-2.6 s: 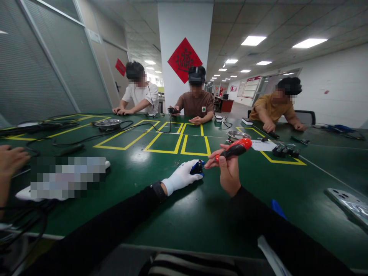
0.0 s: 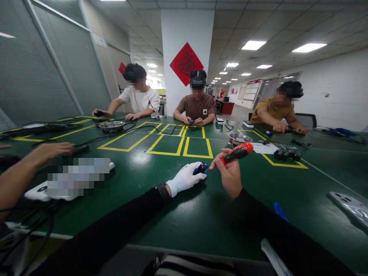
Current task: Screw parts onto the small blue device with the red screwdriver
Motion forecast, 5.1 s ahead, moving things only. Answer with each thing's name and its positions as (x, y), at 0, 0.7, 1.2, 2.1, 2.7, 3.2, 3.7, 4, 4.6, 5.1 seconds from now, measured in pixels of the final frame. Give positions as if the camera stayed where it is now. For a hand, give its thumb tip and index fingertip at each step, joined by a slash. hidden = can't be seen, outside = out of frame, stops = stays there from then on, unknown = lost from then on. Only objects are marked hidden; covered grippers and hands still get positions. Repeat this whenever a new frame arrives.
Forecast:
right hand: (217, 159)/(222, 152) (219, 159)/(223, 154) (217, 159)/(222, 155) (215, 161)/(216, 157) (216, 162)/(214, 157) (217, 160)/(215, 156) (217, 161)/(216, 157) (217, 161)/(215, 157) (213, 163)/(213, 160) (215, 162)/(218, 152)

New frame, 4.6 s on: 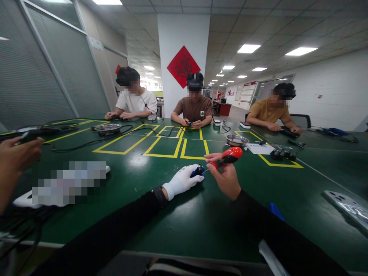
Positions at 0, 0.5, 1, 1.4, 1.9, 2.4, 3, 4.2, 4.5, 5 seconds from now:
red and black screwdriver: (226, 158) (224, 153) (229, 152) (229, 156) (226, 154) (229, 154) (229, 154) (231, 154) (230, 150) (232, 154)
right hand: (209, 165)/(210, 161) (211, 163)/(214, 154) (218, 160)/(219, 150) (213, 161)/(214, 158) (212, 163)/(214, 154) (216, 161)/(217, 153) (217, 161)/(218, 150) (216, 159)/(219, 155) (216, 160)/(218, 154) (219, 159)/(220, 153)

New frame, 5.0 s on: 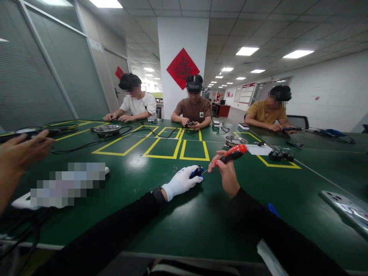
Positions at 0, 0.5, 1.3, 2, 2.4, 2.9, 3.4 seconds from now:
red and black screwdriver: (230, 155) (230, 162) (235, 162) (234, 163) (233, 163) (250, 161) (234, 162)
left hand: (203, 178)/(201, 175) (202, 178)/(201, 175) (203, 179)/(201, 175) (203, 180)/(202, 174) (204, 179)/(202, 176) (204, 183)/(201, 161) (203, 182)/(203, 161)
right hand: (218, 160)/(219, 154) (212, 163)/(216, 166) (215, 161)/(217, 170) (214, 162)/(217, 171) (215, 162)/(217, 172) (237, 154)/(231, 163) (220, 157)/(223, 161)

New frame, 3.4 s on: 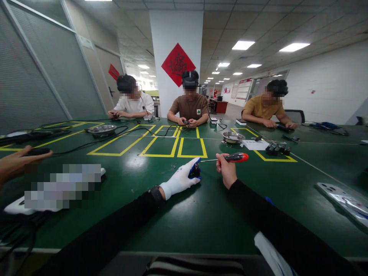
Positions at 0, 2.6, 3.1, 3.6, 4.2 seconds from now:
red and black screwdriver: (231, 158) (203, 163) (204, 161) (205, 160) (210, 161)
left hand: (200, 179)/(199, 158) (172, 155)/(174, 154) unknown
right hand: (217, 154)/(220, 157) (208, 159)/(204, 162) (213, 157)/(208, 159) (215, 156)/(209, 159) (210, 165)/(212, 160)

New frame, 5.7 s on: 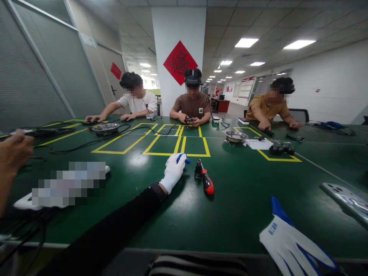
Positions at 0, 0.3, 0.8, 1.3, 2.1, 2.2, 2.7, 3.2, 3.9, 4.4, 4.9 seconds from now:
spare white and blue glove: (290, 242) (290, 242) (290, 242) (287, 232) (281, 215) stops
left hand: (184, 155)/(186, 160) (184, 155)/(187, 160) (184, 155)/(187, 158) (184, 155)/(188, 159) (193, 164)/(195, 167) (194, 164)/(194, 168) (198, 167)/(193, 176) (198, 169)/(194, 178) (201, 177)/(198, 155) (200, 177)/(202, 163) (200, 177)/(201, 162)

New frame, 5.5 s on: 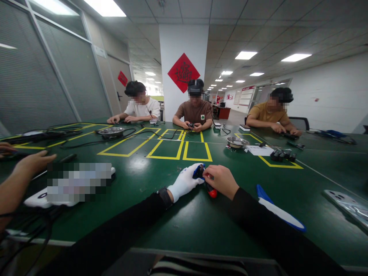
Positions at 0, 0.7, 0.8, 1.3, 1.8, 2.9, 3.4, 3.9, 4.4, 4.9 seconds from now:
red and black screwdriver: (211, 189) (211, 189) (211, 189) (211, 189) (211, 189) (224, 136) (228, 158) (239, 150) (230, 165) (228, 165)
left hand: (203, 180)/(204, 166) (203, 180)/(205, 166) (203, 180)/(205, 166) (204, 180)/(205, 167) (203, 180)/(205, 166) (201, 179)/(203, 162) (205, 179)/(203, 161) (206, 178)/(206, 167) (207, 178)/(206, 172) (206, 177)/(206, 173)
right hand: (206, 176)/(205, 177) (205, 175)/(206, 177) (206, 174)/(206, 176) (206, 176)/(206, 178) (206, 176)/(206, 177) (220, 144)/(219, 137) (223, 158)/(225, 153) (228, 155)/(226, 153) (213, 169)/(215, 165) (212, 170)/(213, 165)

